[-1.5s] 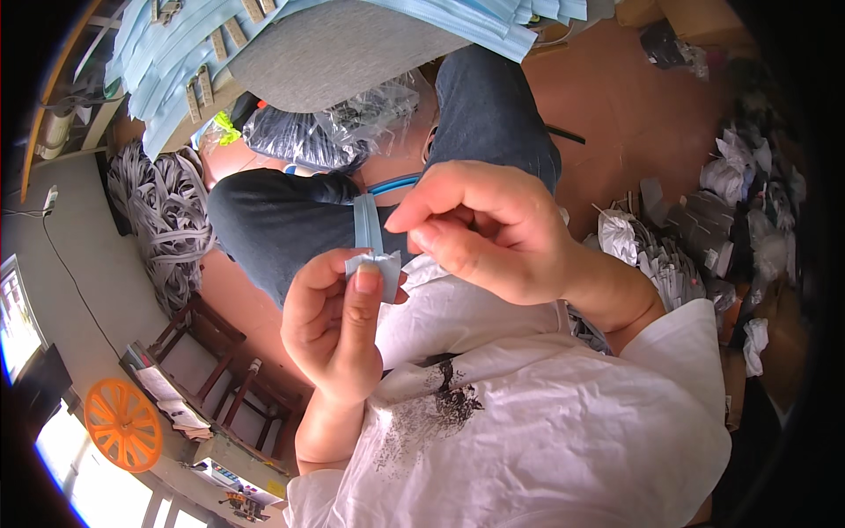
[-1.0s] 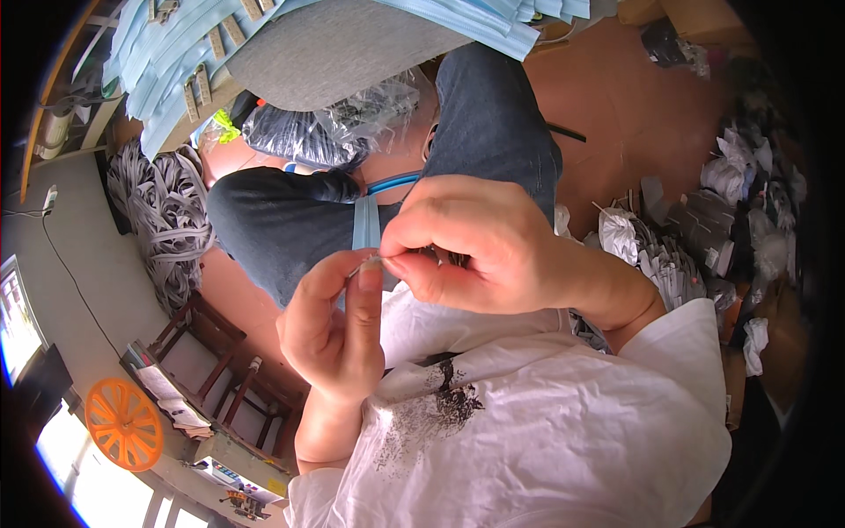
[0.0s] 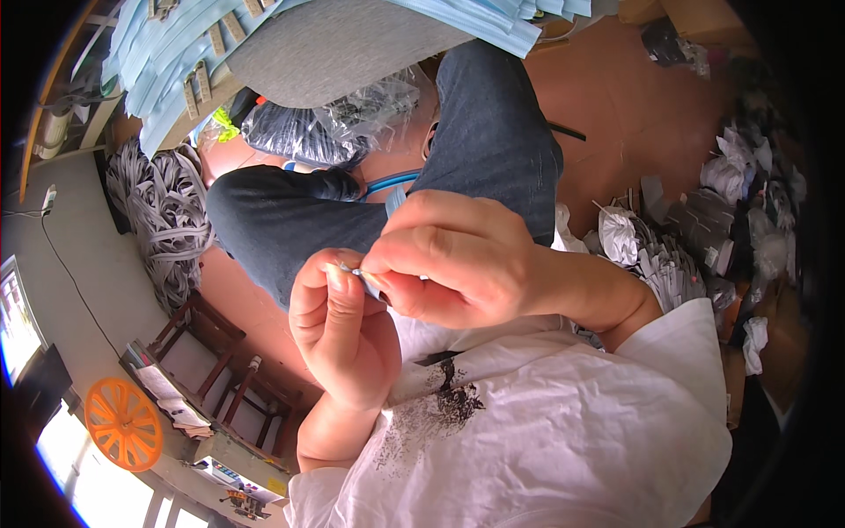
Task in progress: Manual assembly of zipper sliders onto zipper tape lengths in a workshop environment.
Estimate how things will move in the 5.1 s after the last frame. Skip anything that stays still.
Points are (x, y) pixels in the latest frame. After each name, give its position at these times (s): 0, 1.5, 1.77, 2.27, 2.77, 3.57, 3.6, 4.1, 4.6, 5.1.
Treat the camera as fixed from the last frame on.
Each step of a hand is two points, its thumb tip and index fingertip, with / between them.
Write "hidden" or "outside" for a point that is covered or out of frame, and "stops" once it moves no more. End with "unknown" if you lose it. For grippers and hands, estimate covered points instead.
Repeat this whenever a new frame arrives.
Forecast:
light blue zipper tape: (395, 202) (374, 236) (372, 238) (372, 219) (372, 222) (377, 227) (377, 223) (380, 221) (403, 246) (404, 250)
metal zipper slider with pull tab: hidden (384, 253) (385, 255) (381, 253) (384, 259) (383, 253) (380, 251) (367, 243) (340, 266) (348, 273)
spare metal zipper sliders: hidden hidden hidden hidden hidden (466, 217) (466, 217) (456, 234) (449, 249) (444, 251)
left hand: (334, 279)/(342, 255) (374, 278)/(366, 258) (375, 276)/(371, 259) (369, 272)/(361, 248) (368, 268)/(353, 243) (378, 273)/(369, 236) (370, 271)/(363, 236) (360, 269)/(359, 240) (333, 280)/(339, 252) (335, 283)/(342, 251)
right hand: (383, 269)/(378, 258) (395, 247)/(380, 236) (394, 247)/(382, 236) (397, 243)/(383, 236) (400, 239)/(384, 238) (405, 252)/(394, 230) (404, 249)/(394, 225) (395, 250)/(400, 235) (394, 276)/(374, 260) (383, 278)/(379, 263)

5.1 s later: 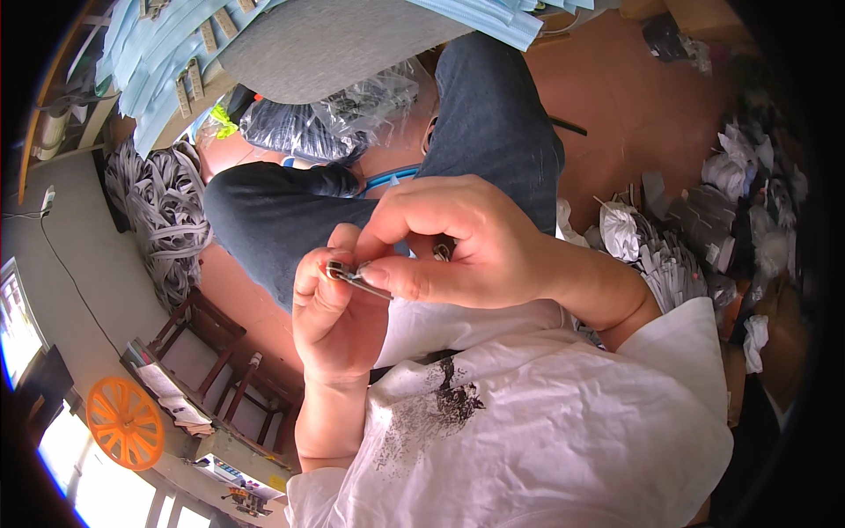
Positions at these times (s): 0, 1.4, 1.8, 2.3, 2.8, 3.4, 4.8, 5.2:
light blue zipper tape: (401, 248) (402, 188) (398, 190) (400, 210) (397, 234) (378, 253) (375, 235) (382, 213)
metal zipper slider with pull tab: (343, 272) (350, 274) (351, 275) (369, 317) (388, 319) (384, 333) (379, 279) (373, 271)
spare metal zipper sliders: (442, 249) (445, 271) (442, 271) hidden hidden hidden hidden hidden
left hand: (330, 283)/(338, 250) (337, 286)/(349, 260) (341, 287)/(350, 258) (365, 333)/(368, 301) (382, 348)/(373, 311) (385, 345)/(364, 321) (363, 286)/(352, 282) (348, 287)/(333, 261)
right hand: (379, 278)/(375, 262) (386, 277)/(389, 261) (381, 273)/(387, 260) (388, 304)/(391, 291) (411, 324)/(390, 339) (406, 345)/(386, 325) (395, 282)/(394, 272) (388, 275)/(387, 263)

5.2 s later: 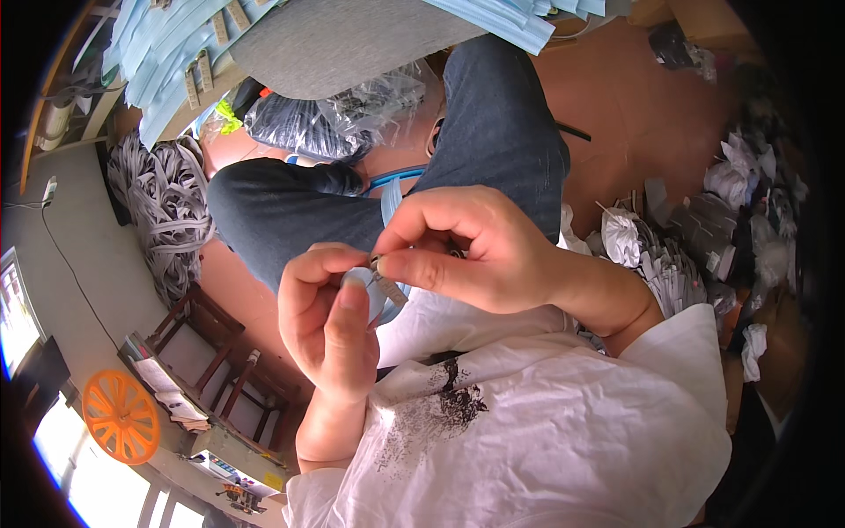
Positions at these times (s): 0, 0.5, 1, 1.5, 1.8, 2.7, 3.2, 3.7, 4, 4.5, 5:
light blue zipper tape: (391, 211) (379, 228) (388, 236) (384, 235) (382, 239) (375, 235) (386, 253) (386, 261) (393, 240) (371, 244) (408, 279)
metal zipper slider with pull tab: (380, 269) (386, 263) (431, 205) (408, 231) (396, 235) (386, 250) (376, 241) (368, 245) (342, 245) (324, 260) (337, 298)
spare metal zipper sliders: hidden hidden hidden hidden hidden (458, 230) (460, 227) (453, 237) (442, 242) (444, 239) hidden
left hand: (355, 284)/(340, 258) (378, 283)/(332, 245) (378, 285)/(347, 248) (382, 284)/(352, 243) (366, 273)/(350, 243) (381, 273)/(348, 240) (360, 263)/(362, 240) (363, 264)/(359, 240) (324, 269)/(333, 243) (303, 276)/(313, 246) (325, 320)/(326, 284)
right hand: (395, 274)/(394, 262) (402, 266)/(392, 256) (440, 190)/(426, 189) (426, 224)/(415, 220) (413, 225)/(388, 225) (401, 250)/(401, 238) (403, 265)/(391, 209) (389, 255)/(382, 232) (380, 278)/(373, 234) (385, 251)/(379, 241) (384, 303)/(376, 281)

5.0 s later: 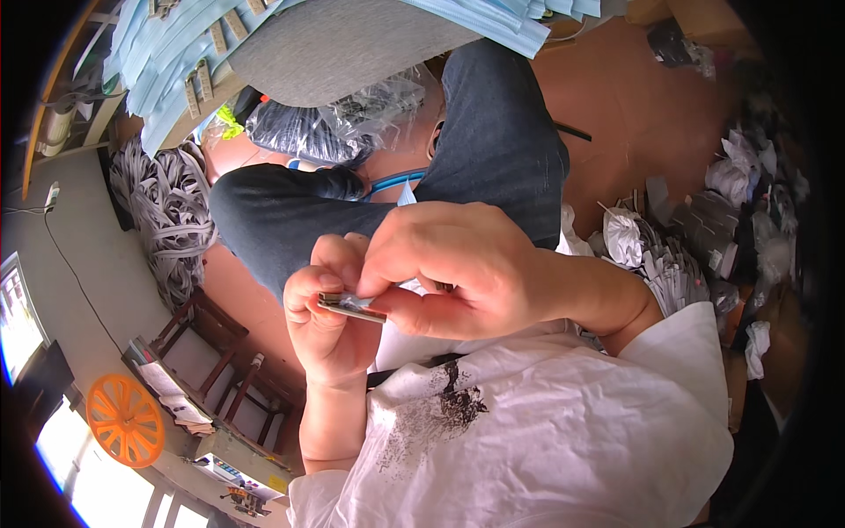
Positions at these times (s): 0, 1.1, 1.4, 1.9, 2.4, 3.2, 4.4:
light blue zipper tape: (408, 284) (373, 251) (369, 248) (350, 245) (360, 252) (357, 255) (353, 248)
metal zipper slider with pull tab: (338, 304) (376, 317) (390, 302) (388, 300) (377, 313) (374, 315) (371, 297)
left hand: (326, 325)/(327, 290) (377, 338)/(361, 304) (395, 318)/(372, 291) (391, 316)/(367, 285) (385, 321)/(355, 315) (384, 327)/(354, 322) (371, 310)/(351, 308)
right hand: (384, 308)/(376, 287) (398, 295)/(385, 284) (414, 302)/(392, 276) (415, 323)/(390, 278) (403, 310)/(389, 285) (406, 314)/(387, 299) (400, 279)/(393, 270)

